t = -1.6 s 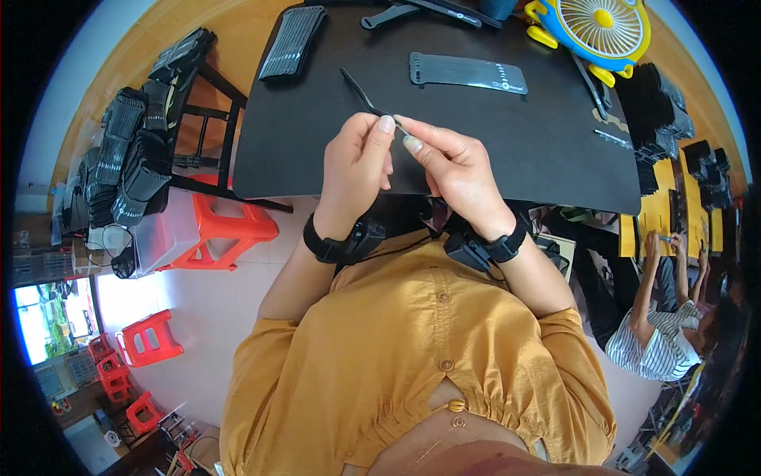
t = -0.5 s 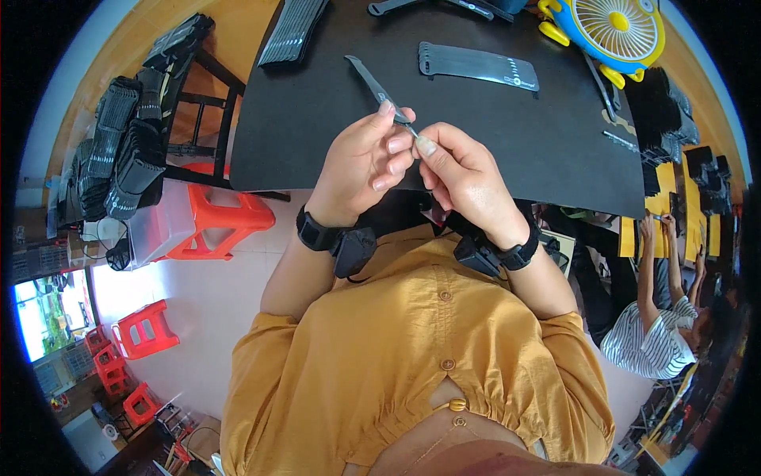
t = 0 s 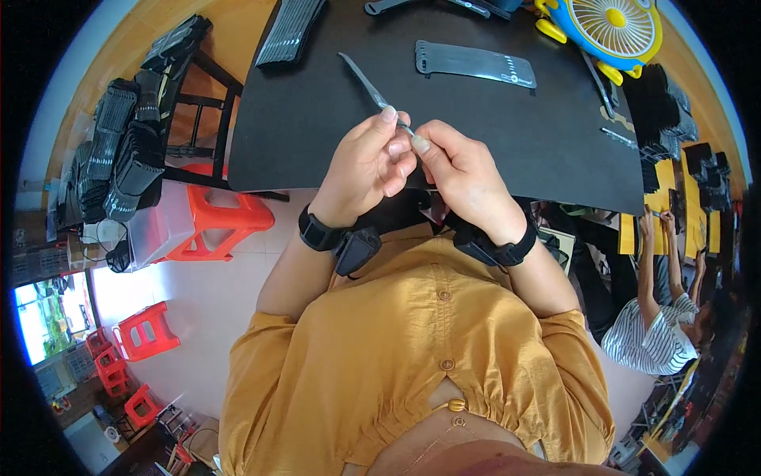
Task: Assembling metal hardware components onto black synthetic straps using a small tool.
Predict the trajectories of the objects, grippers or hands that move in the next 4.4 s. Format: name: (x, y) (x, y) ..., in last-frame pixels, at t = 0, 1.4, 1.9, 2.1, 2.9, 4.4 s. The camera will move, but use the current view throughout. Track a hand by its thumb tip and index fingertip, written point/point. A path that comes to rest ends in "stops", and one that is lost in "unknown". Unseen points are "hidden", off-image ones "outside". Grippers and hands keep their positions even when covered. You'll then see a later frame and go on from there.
black strap: (372, 90) (380, 90) (366, 94) (380, 95) (371, 96) (355, 100)
left hand: (385, 106)/(409, 124) (395, 115)/(402, 126) (399, 125)/(391, 125) (395, 129)/(391, 128) (386, 132)/(383, 136) (392, 119)/(386, 131)
right hand: (420, 142)/(419, 154) (422, 142)/(407, 118) (422, 145)/(408, 121) (422, 148)/(406, 122) (409, 148)/(393, 123) (411, 145)/(400, 121)

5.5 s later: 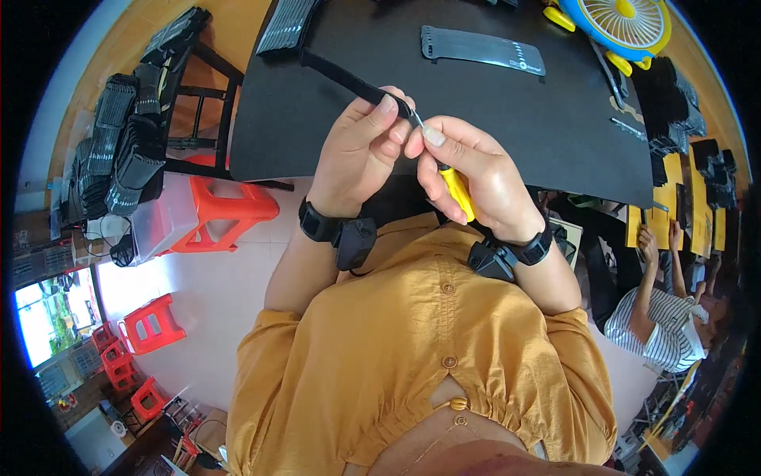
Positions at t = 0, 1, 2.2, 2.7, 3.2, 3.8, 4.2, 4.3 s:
black strap: (354, 83) (352, 77) (346, 80) (367, 84) (365, 91) (373, 91) (366, 88) (361, 88)
small yellow-and-black screwdriver: (444, 168) (453, 173) (462, 142) (473, 134) (453, 138) (450, 144) (445, 141) (444, 141)
left hand: (386, 97)/(407, 100) (400, 111)/(413, 112) (387, 97)/(407, 96) (405, 110)/(418, 109) (413, 131)/(400, 138) (398, 123)/(406, 138) (394, 125)/(399, 136) (392, 128)/(397, 139)
right hand: (435, 129)/(417, 153) (442, 135)/(430, 163) (431, 137)/(428, 133) (440, 125)/(431, 120) (439, 125)/(433, 115) (418, 135)/(414, 124) (410, 130)/(405, 123) (409, 129)/(404, 124)

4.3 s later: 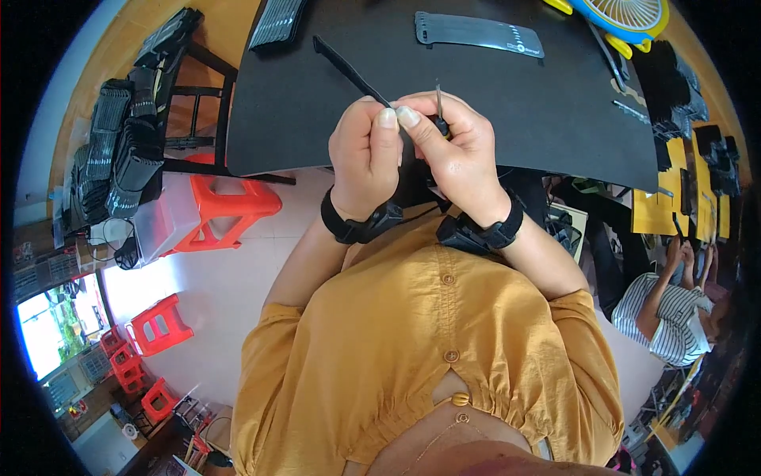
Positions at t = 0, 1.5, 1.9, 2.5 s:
black strap: (354, 76) (353, 84) (360, 106) (381, 126)
small yellow-and-black screwdriver: (441, 126) (422, 107) (432, 97) (441, 59)
left hand: (388, 115)/(393, 126) (371, 105)/(377, 125) (378, 122)/(381, 145) (373, 146)/(376, 162)
right hand: (405, 115)/(399, 110) (391, 94)/(393, 89) (388, 88)/(391, 88) (398, 44)/(395, 55)

